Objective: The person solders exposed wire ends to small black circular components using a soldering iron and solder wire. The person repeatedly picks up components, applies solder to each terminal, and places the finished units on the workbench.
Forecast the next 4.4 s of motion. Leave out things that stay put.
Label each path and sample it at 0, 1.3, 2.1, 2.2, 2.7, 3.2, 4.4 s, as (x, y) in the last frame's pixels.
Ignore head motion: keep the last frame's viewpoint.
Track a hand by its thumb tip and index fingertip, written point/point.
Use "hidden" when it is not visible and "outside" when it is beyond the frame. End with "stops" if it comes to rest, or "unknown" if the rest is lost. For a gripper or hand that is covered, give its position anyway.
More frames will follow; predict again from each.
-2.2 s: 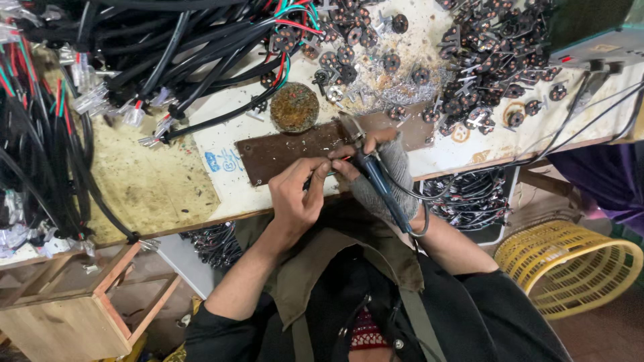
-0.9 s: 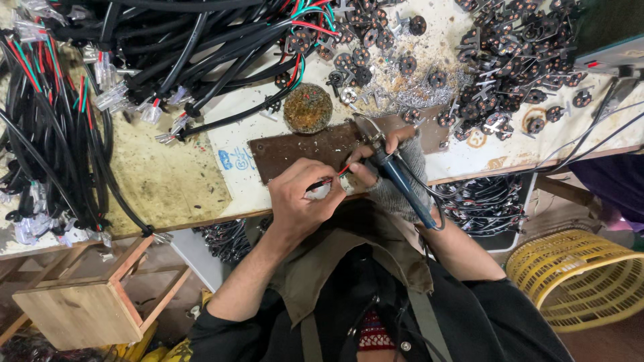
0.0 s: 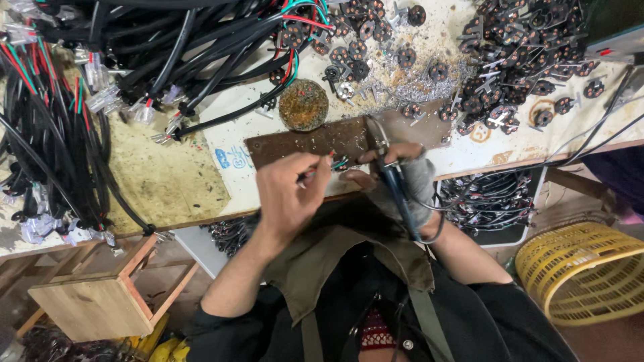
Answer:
blue-handled soldering iron: (391, 179) (389, 214) (403, 198) (403, 197) (383, 212) (397, 202) (397, 168)
black cable with red and green wires: (307, 177) (327, 170) (328, 168) stops
small black circular component: (412, 110) (412, 110) (412, 110) (412, 110) (412, 110) (412, 110) (364, 147)
left hand: (328, 159)/(326, 164) (341, 161)/(332, 167) stops
right hand: (353, 174)/(385, 153) (369, 192)/(381, 190) (381, 185)/(392, 173) (385, 183)/(397, 175) (367, 195)/(373, 196) (381, 181)/(390, 175) (359, 158)/(388, 140)

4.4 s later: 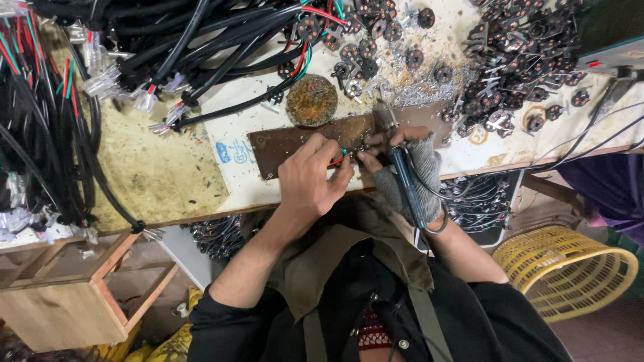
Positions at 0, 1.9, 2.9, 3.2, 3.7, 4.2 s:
blue-handled soldering iron: (401, 169) (416, 178) (401, 168) (408, 179) (403, 169) (394, 175)
black cable with red and green wires: (91, 166) hidden (332, 180) (323, 182) (295, 154) (316, 168)
right hand: (362, 158)/(392, 141) (386, 165)/(399, 141) (361, 165)/(398, 146) (363, 173)/(404, 156) (370, 164)/(405, 144) (364, 177)/(397, 149)

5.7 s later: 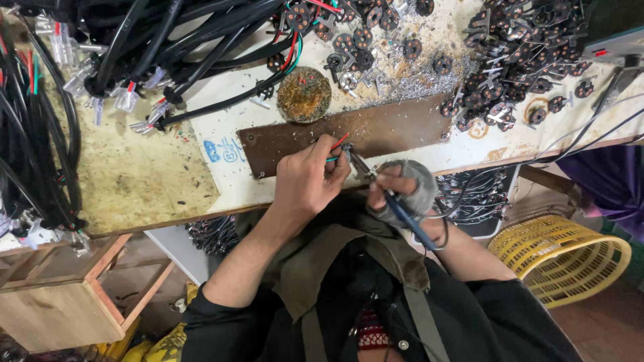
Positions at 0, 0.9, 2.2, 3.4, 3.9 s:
blue-handled soldering iron: (392, 202) (407, 196) (400, 198) (394, 176) (370, 179)
small black circular component: (347, 150) (347, 150) (347, 150) (353, 156) (344, 166)
right hand: (377, 187)/(385, 177) (379, 177)/(384, 173) (385, 177)/(400, 168) (359, 161)/(387, 151) (344, 162)/(367, 163)

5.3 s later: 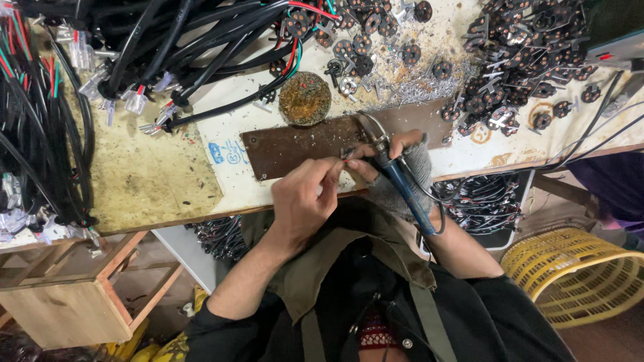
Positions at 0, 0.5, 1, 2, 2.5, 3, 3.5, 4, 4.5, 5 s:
blue-handled soldering iron: (394, 174) (399, 171) (378, 178) (396, 203) (388, 197) (428, 162) (476, 117) (386, 165) (399, 159) (426, 151)
black cable with red and green wires: (324, 181) (292, 150) (328, 176) stops
small black circular component: (348, 155) (318, 137) (343, 154) stops
left hand: (336, 164)/(337, 158) (305, 131)/(298, 145) (337, 161)/(337, 169) (334, 162)/(330, 167) (332, 159)/(329, 167) (332, 159)/(328, 164) (335, 156)/(331, 164) stops
right hand: (355, 161)/(391, 148) (373, 171)/(398, 146) (350, 172)/(374, 158) (377, 185)/(391, 178) (376, 183)/(391, 174) (395, 137)/(407, 121) (456, 73)/(451, 66) (389, 158)/(377, 135) (391, 149)/(392, 134) (388, 131)/(429, 122)

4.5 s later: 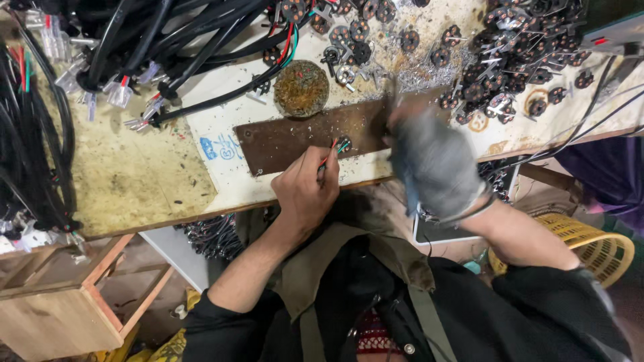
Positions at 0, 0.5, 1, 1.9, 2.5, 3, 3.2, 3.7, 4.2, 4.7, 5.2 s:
blue-handled soldering iron: (401, 151) (428, 142) (394, 163) (378, 164) (381, 168) (382, 204) (389, 202) (396, 198) (389, 203) (392, 199) (404, 193)
black cable with red and green wires: (323, 169) (323, 170) (324, 170) (329, 177) (325, 162) (328, 159) stops
small black circular component: hidden (397, 109) (403, 104) (414, 96) stops
left hand: (334, 152)/(329, 161) (334, 153)/(331, 161) (335, 153)/(331, 160) (345, 161)/(347, 156) (341, 154)/(334, 153) (347, 154)/(335, 158) (348, 156)/(336, 158) (345, 154)/(332, 159) (345, 151)/(333, 155) stops
right hand: (392, 141)/(394, 125) (388, 122)/(432, 112) (354, 151)/(388, 134) (348, 159)/(376, 139) (361, 155)/(376, 138) (376, 181)/(380, 184) (378, 177)/(378, 179) (369, 181)/(378, 174) (372, 182)/(382, 185) (376, 182)/(387, 175) (378, 175)/(380, 173)

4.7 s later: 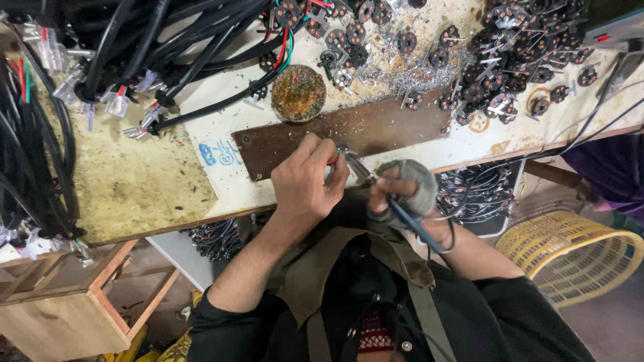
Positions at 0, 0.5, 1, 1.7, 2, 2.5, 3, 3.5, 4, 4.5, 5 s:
blue-handled soldering iron: (393, 204) (406, 198) (403, 191) (433, 138) (399, 165) (390, 162) (393, 163) (386, 165) (393, 162) stops
black cable with red and green wires: (330, 163) (330, 165) (329, 165) (326, 163) (328, 163) (327, 165) (329, 163) (329, 161) (279, 146) hidden hidden
small black circular component: (413, 100) (413, 100) (413, 100) (400, 121) (358, 155) (354, 153) stops
left hand: (343, 157)/(333, 157) (344, 159)/(333, 158) (343, 159)/(333, 157) (338, 158)/(327, 163) (340, 158)/(329, 161) (338, 160)/(329, 160) (339, 159)/(329, 158) (341, 159)/(329, 155) (256, 163)/(250, 149) (92, 179)/(47, 188) (25, 202)/(30, 197)
right hand: (377, 187)/(388, 180) (379, 180)/(382, 178) (388, 171)/(411, 161) (387, 127)/(431, 117) (357, 156)/(393, 139) (350, 157)/(385, 137) (353, 153)/(388, 137) (350, 152)/(384, 140) (356, 148)/(391, 135) (353, 146)/(385, 135) (355, 152)/(389, 138)

